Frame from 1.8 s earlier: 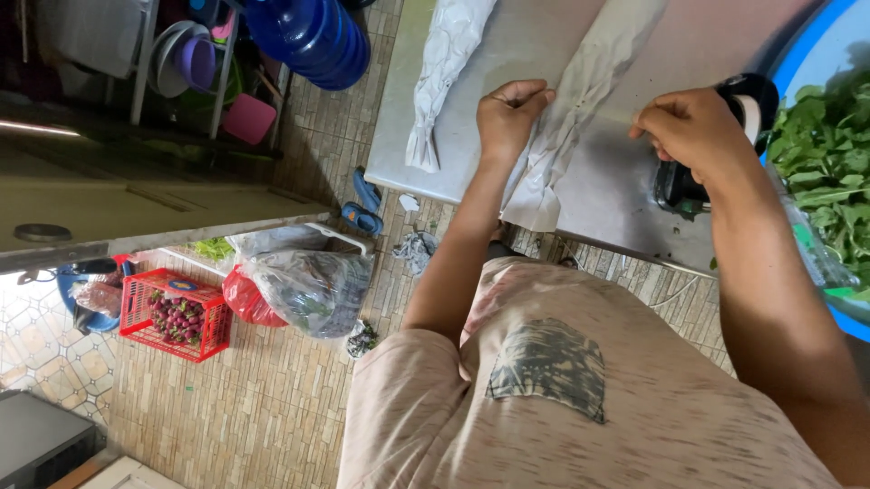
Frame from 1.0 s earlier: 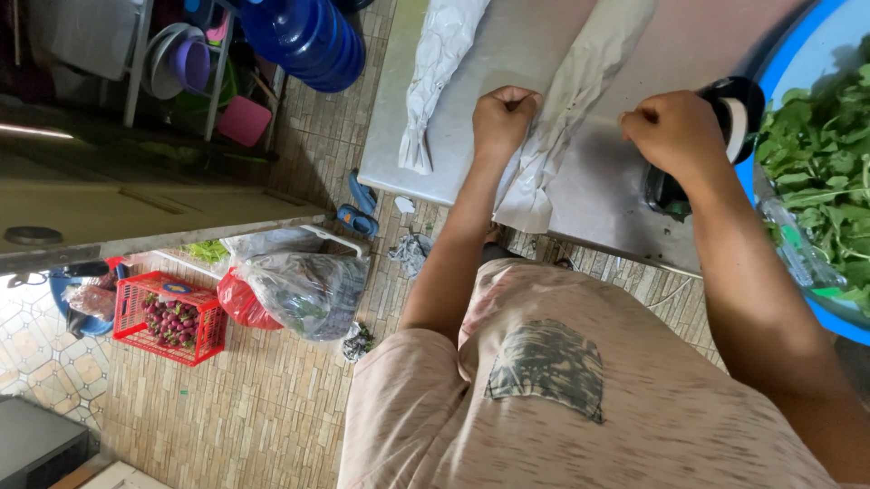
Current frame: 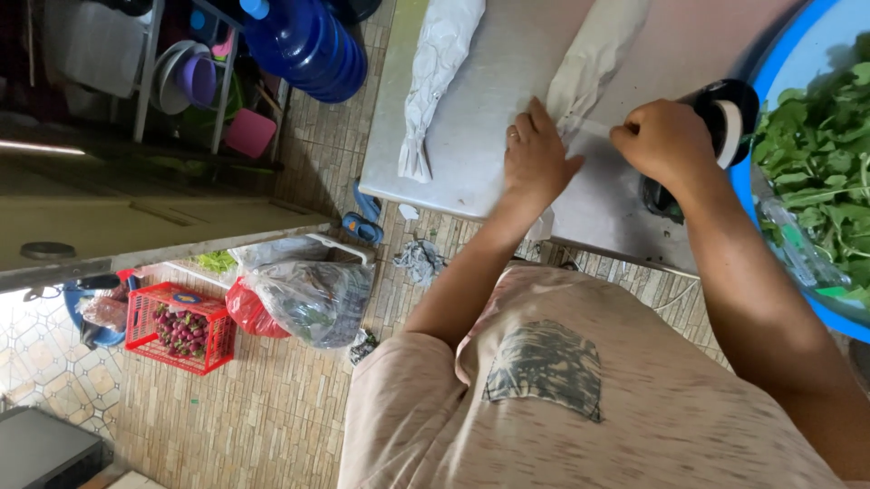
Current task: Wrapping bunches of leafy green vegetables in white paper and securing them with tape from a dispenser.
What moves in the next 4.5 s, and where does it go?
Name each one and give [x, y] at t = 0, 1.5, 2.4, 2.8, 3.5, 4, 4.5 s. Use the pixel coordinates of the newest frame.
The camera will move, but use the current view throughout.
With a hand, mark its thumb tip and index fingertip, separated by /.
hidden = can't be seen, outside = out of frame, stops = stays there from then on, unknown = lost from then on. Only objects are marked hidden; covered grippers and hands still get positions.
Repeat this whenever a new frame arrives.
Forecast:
white paper-wrapped vegetable bundle: [594, 57] [637, 83] [734, 102] [549, 193] [554, 108] [564, 97] [581, 102]
white paper-wrapped vegetable bundle: [444, 52] [444, 52] [444, 52] [444, 52] [444, 52] [445, 8] [430, 38]
left hand: [582, 162]/[534, 105] [575, 183]/[612, 160] [501, 183]/[514, 173] [551, 131]/[590, 146] [489, 67]/[476, 28] [478, 51]/outside [426, 58]/[475, 50]
right hand: [613, 131]/[647, 148] [610, 161]/[610, 171] [732, 138]/[821, 88] [544, 213]/[544, 189] [543, 163]/[571, 98] [545, 162]/[587, 98] [562, 155]/[602, 97]

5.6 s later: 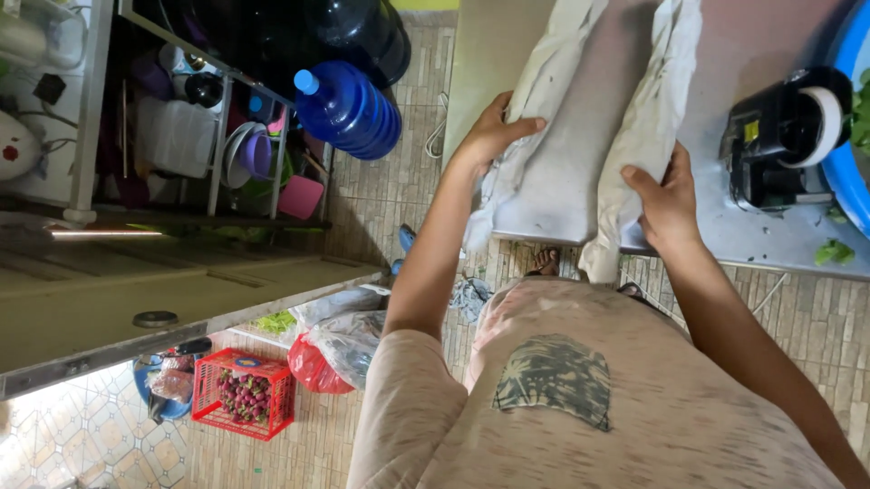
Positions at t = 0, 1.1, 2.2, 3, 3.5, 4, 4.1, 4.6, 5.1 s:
white paper-wrapped vegetable bundle: [650, 129] [622, 79] [529, 56] stops
white paper-wrapped vegetable bundle: [540, 92] [449, 64] [584, 81] [656, 141] [588, 143] [595, 159] [595, 163] [584, 157] [584, 157]
left hand: [542, 121]/[524, 95] [460, 119]/[428, 88] [559, 155]/[533, 96] [581, 199]/[588, 138] [543, 190]/[559, 141] [572, 202]/[556, 138] [572, 207]/[554, 141] [651, 203]/[651, 157] [782, 206]/[776, 184]
right hand: [629, 167]/[657, 139] [630, 74]/[650, 46] [635, 84]/[599, 75] [739, 68]/[743, 55] [670, 156]/[657, 156] outside [854, 190]/[855, 172] [815, 176]/[794, 178] outside/[834, 239]

